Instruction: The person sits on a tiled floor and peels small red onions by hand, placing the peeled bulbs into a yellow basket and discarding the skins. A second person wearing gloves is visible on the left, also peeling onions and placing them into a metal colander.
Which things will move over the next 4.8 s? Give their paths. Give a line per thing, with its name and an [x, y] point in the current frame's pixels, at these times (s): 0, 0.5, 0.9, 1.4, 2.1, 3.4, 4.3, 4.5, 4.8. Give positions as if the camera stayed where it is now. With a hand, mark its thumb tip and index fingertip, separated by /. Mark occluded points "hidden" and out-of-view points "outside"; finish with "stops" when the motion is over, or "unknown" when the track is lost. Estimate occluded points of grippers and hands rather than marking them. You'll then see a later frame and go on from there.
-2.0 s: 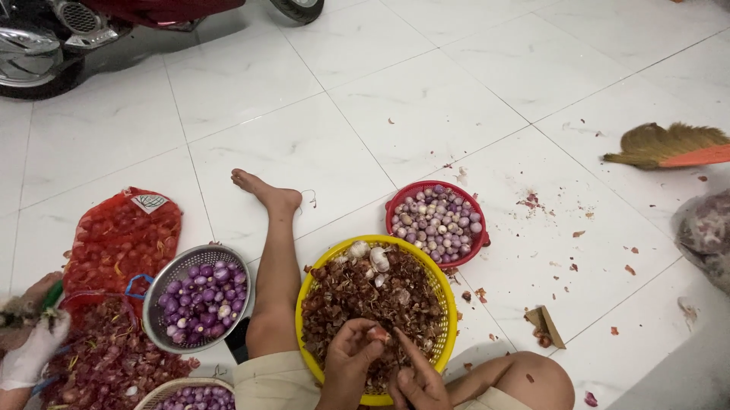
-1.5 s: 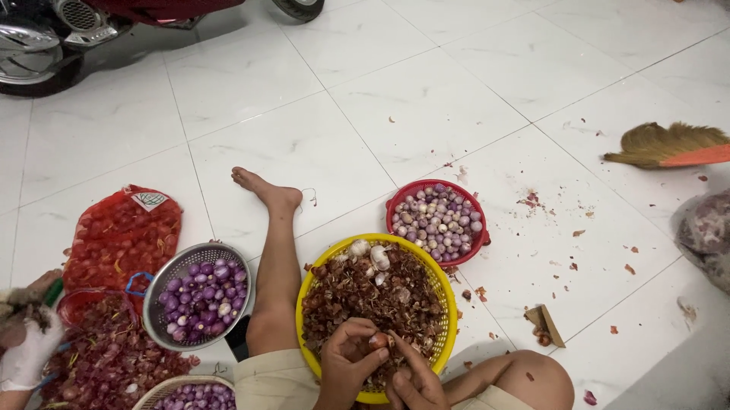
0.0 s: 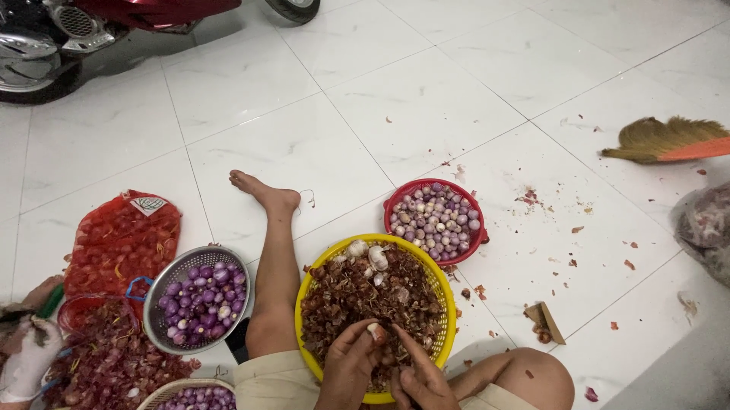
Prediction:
green-handled knife: [404, 369] [397, 368] [408, 363] [401, 371] [404, 375] [405, 365] [410, 364] [415, 364] [422, 367]
left hand: [370, 330]/[377, 321] [378, 337]/[382, 330] [378, 339]/[384, 336] [380, 341]/[383, 332] [380, 352]/[371, 336] [367, 340]/[375, 323] [372, 332]/[373, 319] stops
right hand: [399, 368]/[394, 328] [394, 364]/[386, 332] [411, 350]/[396, 341] [400, 366]/[388, 330] [391, 381]/[387, 338] [399, 358]/[394, 326] [400, 355]/[399, 323] [408, 345]/[413, 316] [417, 342]/[420, 314]

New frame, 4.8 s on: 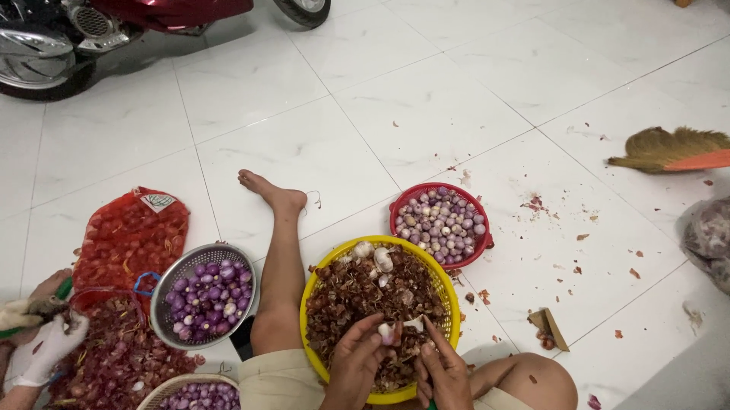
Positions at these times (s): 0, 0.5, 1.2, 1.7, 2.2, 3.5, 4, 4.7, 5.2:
green-handled knife: [428, 371] [418, 378] [428, 377] [430, 391] [439, 399] [417, 387] [411, 390] [416, 382] [408, 380]
small red onion: hidden hidden hidden hidden hidden [394, 352] [392, 357] [382, 340] [384, 343]
left hand: [379, 334]/[382, 318] [383, 335]/[383, 320] [377, 340]/[378, 328] [436, 277]/[421, 243] [377, 354]/[387, 345] [398, 357]/[396, 343] [395, 361]/[391, 352] [371, 341]/[378, 325] [383, 348]/[382, 329]
right hand: [423, 346]/[426, 318] [405, 376]/[410, 326] [417, 344]/[423, 324] [423, 361]/[429, 344] [439, 358]/[442, 341] [407, 375]/[404, 344] [401, 378]/[397, 349] [406, 364]/[409, 337] [394, 373]/[394, 337]

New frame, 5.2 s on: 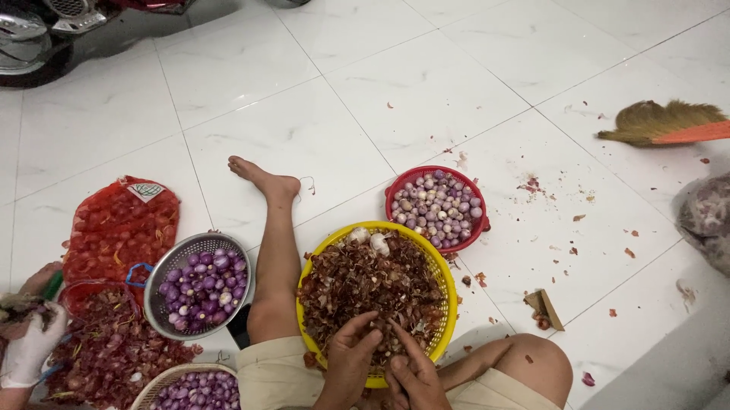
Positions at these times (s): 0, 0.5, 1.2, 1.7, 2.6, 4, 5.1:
green-handled knife: [404, 362] [399, 358] [411, 361] [398, 356] [410, 355] [412, 353] [419, 352]
small red onion: [380, 326] [381, 332] [375, 327] [381, 334] [393, 341] [388, 335] [379, 331]
left hand: [379, 331]/[378, 313] [389, 341]/[382, 327] [378, 332]/[376, 310] [381, 339]/[374, 329] [390, 346]/[391, 334] [380, 340]/[385, 324] [379, 334]/[381, 321]
right hand: [390, 355]/[390, 320] [391, 353]/[385, 329] [410, 352]/[399, 325] [394, 362]/[390, 325] [412, 347]/[394, 335] [414, 353]/[402, 320] [416, 344]/[414, 310]

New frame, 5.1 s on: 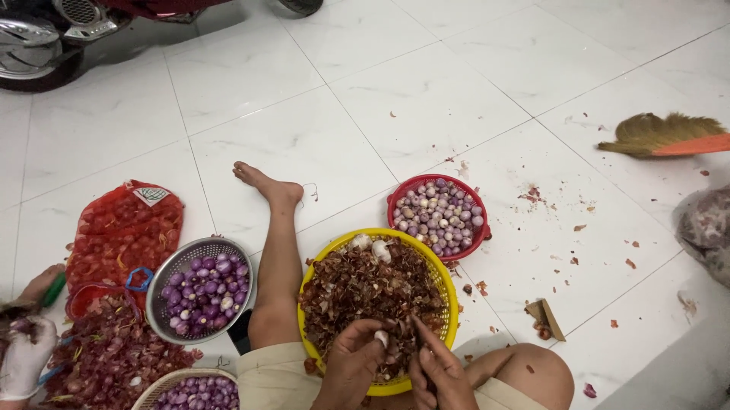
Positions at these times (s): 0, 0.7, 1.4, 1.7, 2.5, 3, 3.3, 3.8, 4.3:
green-handled knife: [421, 360] [409, 363] [408, 362] [417, 359] [406, 360] [419, 361] [436, 374] [459, 380] [454, 383]
small red onion: [381, 338] [391, 344] [386, 343] [382, 334] [384, 335] [382, 332] [397, 325] hidden hidden
left hand: [382, 341]/[383, 328] [386, 342]/[391, 334] [387, 347]/[387, 334] [376, 338]/[381, 321] [384, 338]/[384, 321] [382, 338]/[378, 319] [401, 324]/[396, 314] [436, 367]/[445, 351] [379, 319]/[392, 305]
right hand: [419, 352]/[416, 318] [413, 365]/[403, 332] [411, 364]/[401, 331] [417, 352]/[413, 319] [405, 361]/[397, 328] [413, 354]/[415, 322] [430, 344]/[435, 331] [463, 338]/[463, 322] [456, 338]/[456, 321]

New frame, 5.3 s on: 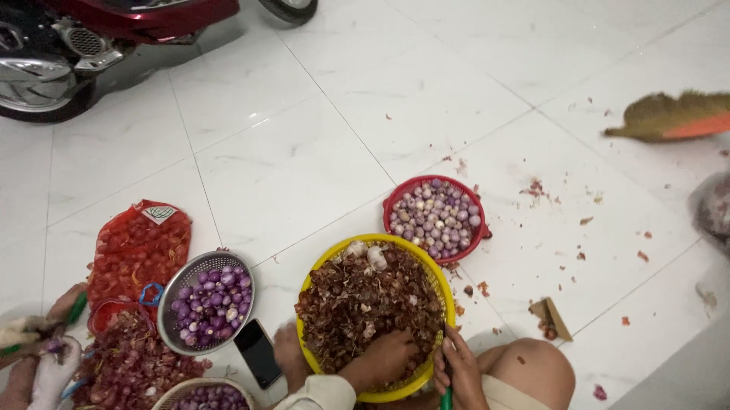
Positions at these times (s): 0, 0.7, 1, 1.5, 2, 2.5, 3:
green-handled knife: [446, 374] [431, 404] outside [408, 389] [411, 368] [402, 378] [395, 383]
small red onion: hidden [391, 340] [376, 356] [379, 354] [360, 331] [368, 336] [366, 351]
left hand: [400, 358]/[418, 353] [396, 347]/[394, 324] [383, 364]/[380, 346] [384, 361]/[382, 360] [368, 338]/[360, 320] [368, 341]/[366, 326] [371, 355]/[367, 343]
right hand: [445, 340]/[445, 323] [414, 369]/[408, 328] [394, 388]/[387, 342] [395, 359]/[388, 342] [400, 343]/[401, 316] [389, 375]/[391, 331] [383, 366]/[377, 344]

